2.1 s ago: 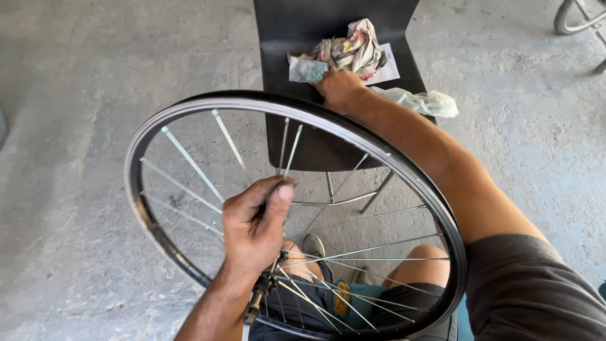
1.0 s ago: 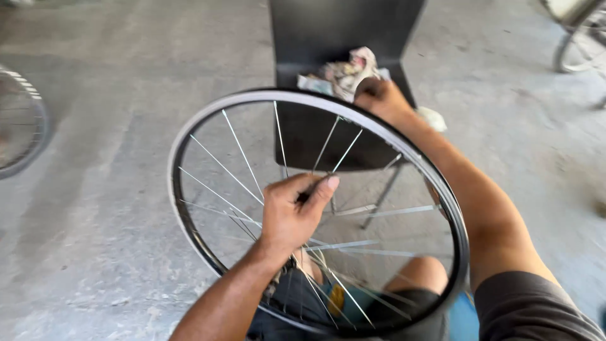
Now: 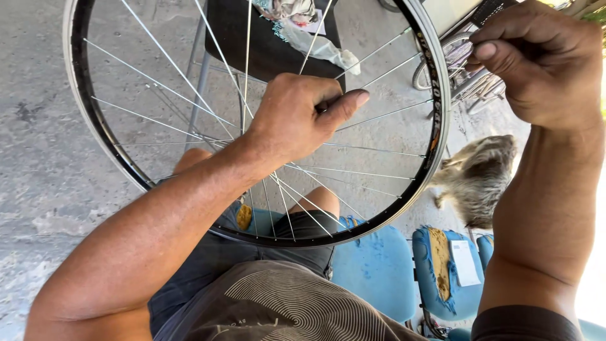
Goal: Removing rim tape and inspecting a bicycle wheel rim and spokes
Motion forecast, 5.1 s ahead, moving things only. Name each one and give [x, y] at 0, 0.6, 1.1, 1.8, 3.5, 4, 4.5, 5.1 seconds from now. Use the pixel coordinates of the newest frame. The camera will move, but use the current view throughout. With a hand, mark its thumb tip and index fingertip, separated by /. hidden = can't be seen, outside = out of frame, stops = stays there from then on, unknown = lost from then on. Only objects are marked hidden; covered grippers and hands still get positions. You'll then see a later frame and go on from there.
spoked bicycle wheel with black and silver rim: [258, 99] [249, 102] [245, 105] [244, 101] [263, 90] [278, 78] [275, 62] [268, 74]
left hand: [365, 99]/[321, 120] [359, 97]/[319, 117] [357, 94]/[322, 116] [362, 105]/[321, 123] outside/[313, 4] outside outside [327, 1]/outside
right hand: [476, 44]/[481, 39] [441, 58]/[468, 35] [434, 48]/[470, 38] [439, 62]/[463, 44] unknown

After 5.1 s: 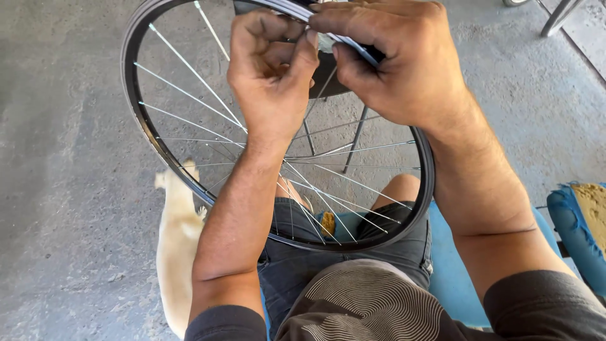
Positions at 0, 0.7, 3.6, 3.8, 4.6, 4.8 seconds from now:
spoked bicycle wheel with black and silver rim: [279, 123] [276, 128] [379, 125] [374, 121] [332, 113] [321, 112]
left hand: [310, 36]/[281, 35] [305, 36]/[278, 28] [387, 131]/[377, 120] [378, 113]/[376, 101] [327, 84]/[332, 84] [313, 83]/[321, 78]

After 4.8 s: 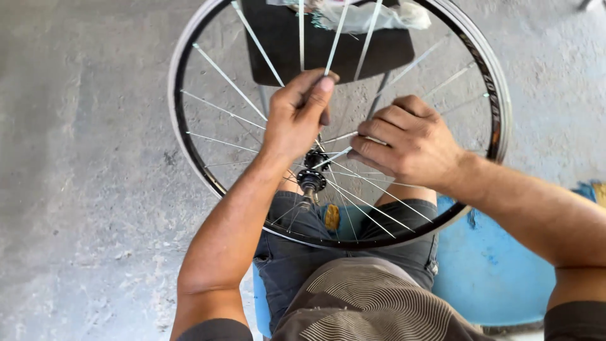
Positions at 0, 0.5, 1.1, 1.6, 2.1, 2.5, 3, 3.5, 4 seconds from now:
spoked bicycle wheel with black and silver rim: [336, 118] [321, 110] [257, 95] [248, 80] [260, 93] [278, 106] [291, 135] [290, 156] [290, 154]
left hand: [329, 84]/[338, 78] [315, 79]/[328, 73] [238, 87]/[248, 83] [231, 80]/[243, 76] [229, 82]/[239, 74] [269, 90]/[281, 84] [331, 126]/[347, 122] [356, 156]/[359, 173] [364, 165]/[367, 174]
right hand: [347, 151]/[356, 141] [335, 144]/[343, 139] [331, 27]/[331, 23] [306, 19]/[307, 16] [302, 11]/[306, 13] outside outside [475, 2]/outside [486, 7]/outside

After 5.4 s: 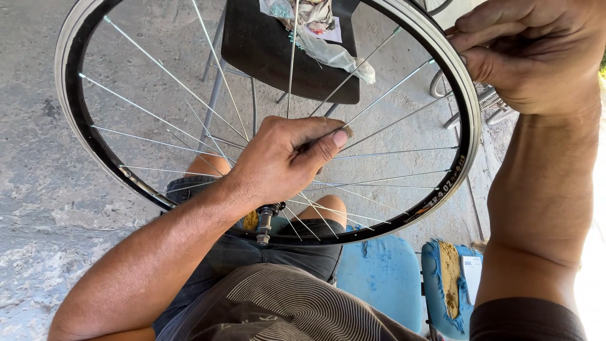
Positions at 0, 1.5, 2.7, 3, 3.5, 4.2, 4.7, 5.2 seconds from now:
spoked bicycle wheel with black and silver rim: [267, 114] [278, 133] [272, 126] stops
small teal spoke nipple: [432, 62] hidden outside outside hidden hidden hidden hidden
left hand: [342, 139]/[339, 152] outside outside outside outside outside outside outside
right hand: [450, 59]/[467, 25] [353, 15]/outside [346, 20]/outside [350, 20]/outside [343, 32]/outside [344, 37]/outside [343, 36]/outside [347, 35]/outside

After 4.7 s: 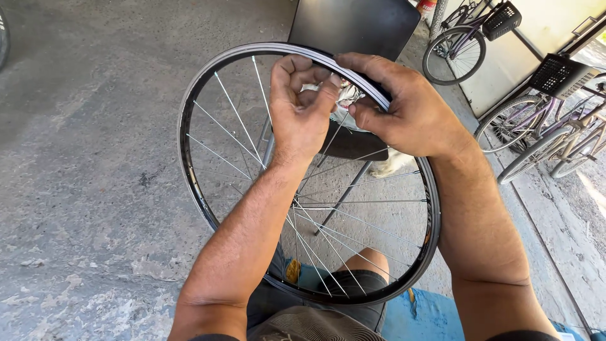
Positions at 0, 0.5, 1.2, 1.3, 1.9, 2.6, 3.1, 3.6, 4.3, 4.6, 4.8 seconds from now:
spoked bicycle wheel with black and silver rim: [309, 174] [308, 174] [307, 175] [306, 175] [305, 174] [305, 174] [349, 165] [348, 180] [375, 196] [381, 201] [381, 199]
left hand: [336, 79]/[309, 67] [337, 79]/[315, 67] [332, 79]/[309, 70] [331, 77]/[308, 69] [330, 78]/[312, 71] [321, 72]/[317, 71] [347, 139]/[342, 113] [314, 236]/[321, 215] [354, 199]/[362, 188] [393, 195]/[386, 185] [384, 187]/[382, 175]
right hand: [352, 110]/[340, 58] [355, 110]/[341, 56] [353, 113]/[337, 54] [351, 113]/[336, 55] [352, 111]/[335, 55] [354, 113]/[336, 56] [403, 79]/[398, 78] [423, 108]/[426, 116] [464, 168]/[463, 166] [478, 173]/[470, 191] [484, 174]/[471, 187]

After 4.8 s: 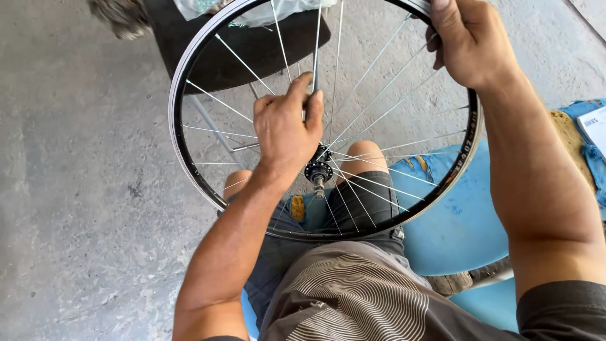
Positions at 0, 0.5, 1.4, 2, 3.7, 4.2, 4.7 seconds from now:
spoked bicycle wheel with black and silver rim: [325, 109] [318, 104] [173, 112] [179, 82] [169, 128] [161, 134] [192, 122]
left hand: [320, 93]/[312, 78] [298, 87]/[295, 69] [132, 114]/[139, 108] [139, 86]/[150, 77] [184, 101]/[200, 104] [183, 112]/[202, 114] [189, 111]/[208, 115]
right hand: [438, 0]/[432, 25] outside/[448, 36] [247, 28]/[246, 33] [215, 20]/[222, 20] unknown

